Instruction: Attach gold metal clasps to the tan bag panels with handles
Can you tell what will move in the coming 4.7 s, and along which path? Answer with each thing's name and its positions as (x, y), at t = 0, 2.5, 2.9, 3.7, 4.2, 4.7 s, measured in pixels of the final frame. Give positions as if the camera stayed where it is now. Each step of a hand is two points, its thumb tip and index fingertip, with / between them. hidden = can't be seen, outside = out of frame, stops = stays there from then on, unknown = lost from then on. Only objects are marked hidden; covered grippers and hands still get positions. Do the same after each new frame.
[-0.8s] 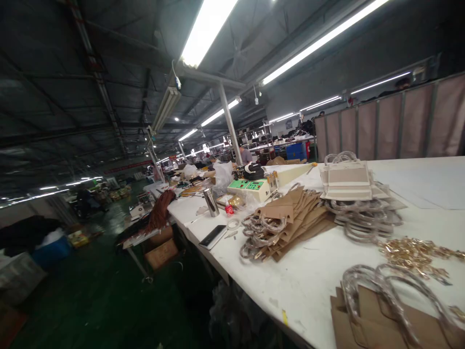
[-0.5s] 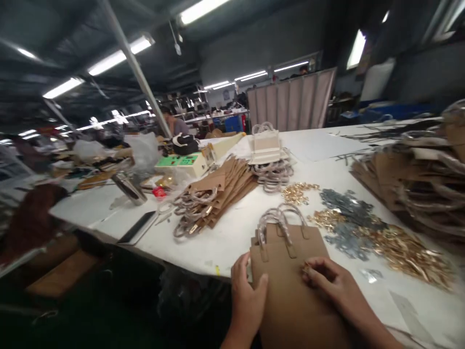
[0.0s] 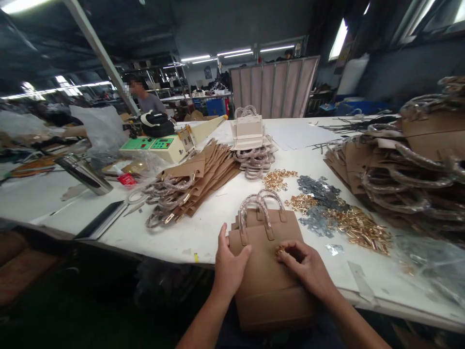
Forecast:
tan bag panel with handle: (270, 271) (233, 229) (233, 214) hidden hidden (275, 291)
gold twist-lock clasp: (279, 252) hidden hidden hidden hidden (297, 270)
left hand: (248, 244)/(225, 225) (165, 254)/(197, 238) (161, 255)/(177, 239) unknown

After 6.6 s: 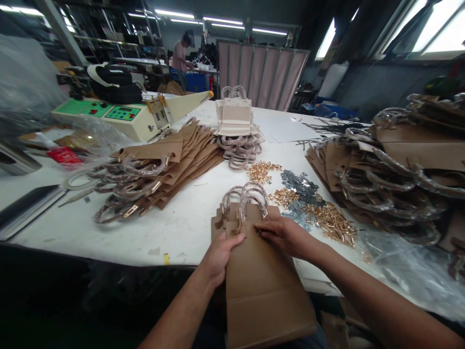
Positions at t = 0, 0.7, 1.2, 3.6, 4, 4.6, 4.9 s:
tan bag panel with handle: (264, 279) (264, 275) (266, 277) hidden (250, 276) (262, 298) (253, 289)
gold twist-lock clasp: (257, 230) (256, 229) (256, 229) hidden (251, 242) (258, 244) (247, 229)

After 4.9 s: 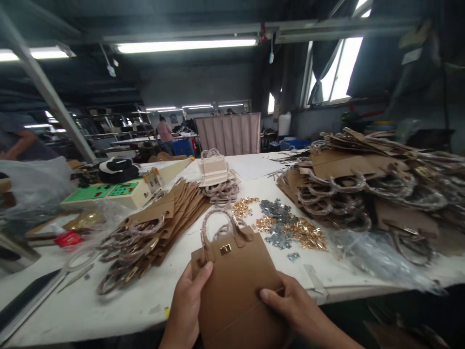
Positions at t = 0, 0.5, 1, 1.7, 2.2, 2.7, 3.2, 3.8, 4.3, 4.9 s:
tan bag panel with handle: (234, 289) (252, 289) (257, 287) (255, 291) (257, 296) (252, 309) (251, 315) (248, 313) (244, 308) (243, 266)
gold twist-lock clasp: (225, 249) (241, 254) (246, 255) (245, 253) (248, 259) hidden hidden hidden hidden hidden
tan strap with gold end plate: hidden hidden hidden (203, 262) (209, 260) (206, 274) (212, 281) (213, 280) (213, 276) (211, 283)
small gold metal staple: hidden hidden hidden (306, 248) (294, 241) (232, 258) (232, 265) (226, 266) (225, 262) hidden
left hand: (214, 264)/(210, 249) (232, 256)/(224, 261) (231, 248)/(226, 251) (226, 252)/(237, 256) (228, 253)/(237, 257) (218, 258)/(224, 257) (221, 264)/(226, 260) stops
right hand: (266, 297)/(257, 288) (284, 273)/(283, 274) (305, 243)/(307, 244) (311, 249)/(303, 245) (294, 245)/(292, 243) (231, 265)/(229, 259) (233, 271)/(232, 265) (228, 268)/(228, 270) (228, 269)/(227, 273) (226, 272)/(226, 275)

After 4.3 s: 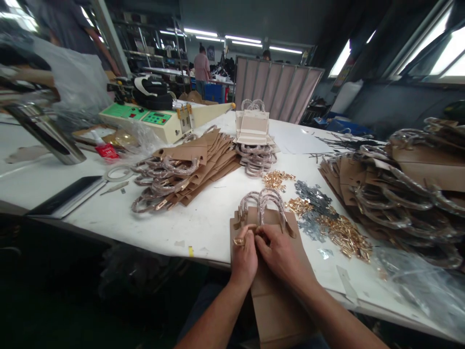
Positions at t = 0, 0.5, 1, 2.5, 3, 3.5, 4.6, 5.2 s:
tan bag panel with handle: (273, 286) (274, 242) (282, 253) hidden (283, 292) (272, 285) (296, 270) (287, 266)
gold twist-lock clasp: hidden hidden (282, 238) hidden (281, 254) (269, 245) (287, 235) (285, 235)
tan strap with gold end plate: (240, 240) (235, 244) (233, 237) hidden (257, 244) (243, 242) (277, 228) hidden

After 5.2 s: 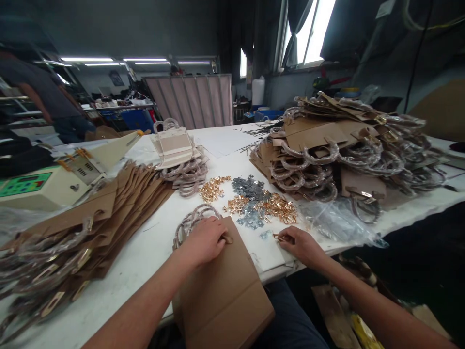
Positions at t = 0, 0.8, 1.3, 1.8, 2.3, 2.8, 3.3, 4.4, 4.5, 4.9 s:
tan bag panel with handle: (222, 286) (214, 308) (224, 301) (229, 305) (223, 310) (228, 314) (226, 316) stops
small gold metal staple: (278, 237) (249, 238) (228, 238) (228, 238) (236, 239) (242, 247) (241, 250) (236, 249) stops
left hand: (223, 240)/(227, 239) (243, 236)/(241, 231) (223, 247)/(220, 241) (226, 245)/(221, 237) (226, 257)/(222, 246) (227, 264)/(226, 254) (228, 265)/(227, 260) (224, 251)/(226, 257) stops
right hand: (283, 242)/(279, 238) (226, 267)/(221, 270) (230, 243)/(232, 244) (233, 242)/(233, 242) (243, 241)/(236, 234) (248, 253)/(243, 249) (246, 256)/(242, 252) (242, 252)/(236, 250) (243, 253)/(236, 252) (244, 254)/(236, 255)

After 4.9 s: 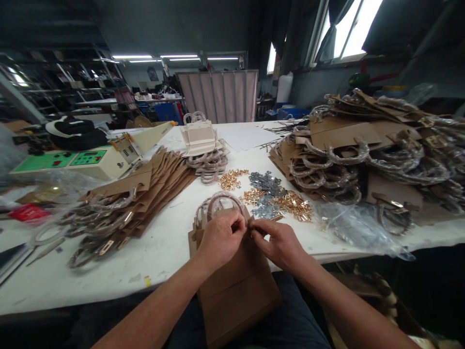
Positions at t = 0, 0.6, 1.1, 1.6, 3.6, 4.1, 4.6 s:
tan bag panel with handle: (235, 278) (233, 276) (232, 278) (231, 269) (114, 188) stops
stack of cream bag panels with handles: (201, 144) (201, 144) (201, 144) (201, 144) (185, 143) (186, 143) (192, 143)
left hand: (240, 229)/(242, 232) (243, 228)/(243, 233) (238, 226)/(236, 225) (199, 252)/(197, 235) unknown
right hand: (257, 233)/(250, 232) (256, 229)/(250, 220) (250, 229)/(248, 229) (247, 224)/(247, 229) (179, 169)/(175, 160) (193, 158)/(193, 160) (244, 203)/(244, 203)

